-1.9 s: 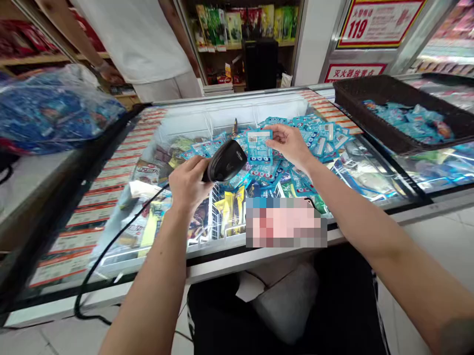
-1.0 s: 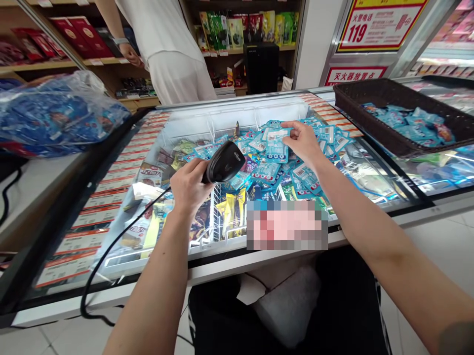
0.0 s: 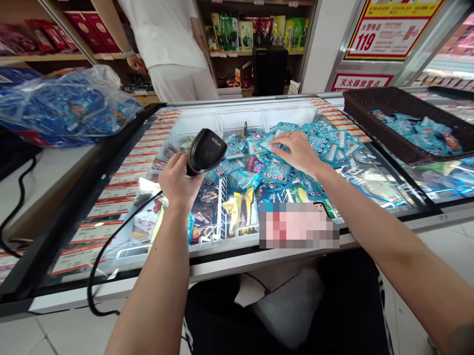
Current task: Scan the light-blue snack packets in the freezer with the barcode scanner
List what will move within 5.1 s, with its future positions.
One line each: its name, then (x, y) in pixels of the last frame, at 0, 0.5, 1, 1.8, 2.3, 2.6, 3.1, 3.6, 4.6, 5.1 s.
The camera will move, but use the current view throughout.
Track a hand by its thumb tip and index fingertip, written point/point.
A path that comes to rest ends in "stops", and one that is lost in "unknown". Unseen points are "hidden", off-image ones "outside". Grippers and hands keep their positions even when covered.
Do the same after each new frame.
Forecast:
black corded barcode scanner: (205, 152) (205, 150) (206, 150) (215, 155) (234, 164) (241, 163) (247, 167) (242, 164) (218, 157) (208, 155)
light-blue snack packet: hidden hidden (238, 155) (263, 143) (273, 143) (273, 142) (273, 143) (274, 141) (301, 141) hidden
left hand: (205, 167)/(197, 166) (202, 166)/(195, 163) (203, 166)/(196, 163) (209, 168)/(204, 165) (220, 173)/(223, 165) (226, 173)/(230, 164) (231, 175)/(235, 167) (227, 173)/(231, 165) (210, 170)/(206, 164) (203, 170)/(197, 165)
right hand: (272, 149)/(268, 148) (235, 158)/(229, 155) (241, 161)/(241, 155) (268, 139)/(277, 141) (281, 139)/(291, 142) (281, 139)/(289, 143) (280, 139)/(287, 144) (283, 136)/(287, 136) (296, 140)/(304, 137) (284, 137)/(284, 136)

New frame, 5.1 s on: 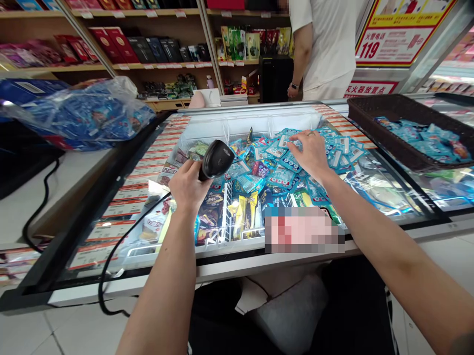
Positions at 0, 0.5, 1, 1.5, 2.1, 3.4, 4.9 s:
black corded barcode scanner: (216, 160) (199, 155) (198, 154) (201, 154) (205, 156) (243, 170) (234, 165)
light-blue snack packet: hidden hidden (233, 158) (232, 155) (234, 150) (272, 151) (291, 148)
left hand: (211, 174)/(206, 169) (198, 171)/(190, 164) (196, 171)/(189, 164) (199, 171)/(191, 162) (201, 172)/(195, 163) (230, 179)/(233, 170) (222, 177)/(222, 168)
right hand: (289, 143)/(289, 142) (248, 160)/(244, 159) (241, 168)/(244, 163) (235, 163)/(244, 156) (242, 160)/(246, 154) (286, 149)/(285, 143) (302, 143)/(301, 137)

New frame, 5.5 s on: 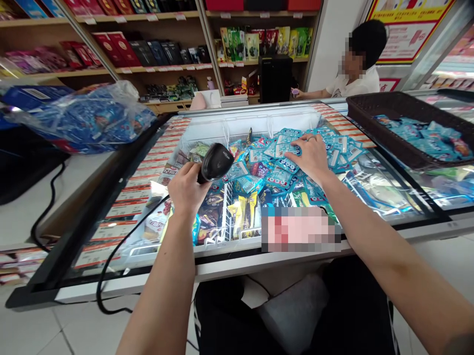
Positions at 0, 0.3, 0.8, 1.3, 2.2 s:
black corded barcode scanner: (216, 163) (208, 164) (206, 168) (209, 168) (218, 172)
light-blue snack packet: (238, 171) (238, 171) (238, 171) (245, 166) (247, 158)
left hand: (209, 176)/(205, 170) (199, 178)/(197, 171) (196, 182)/(194, 175) (199, 181)/(197, 173) (207, 185)/(207, 175)
right hand: (286, 152)/(291, 145) (274, 153)/(273, 150) (232, 178)/(245, 165) (250, 180)/(246, 154) (257, 160)/(246, 147)

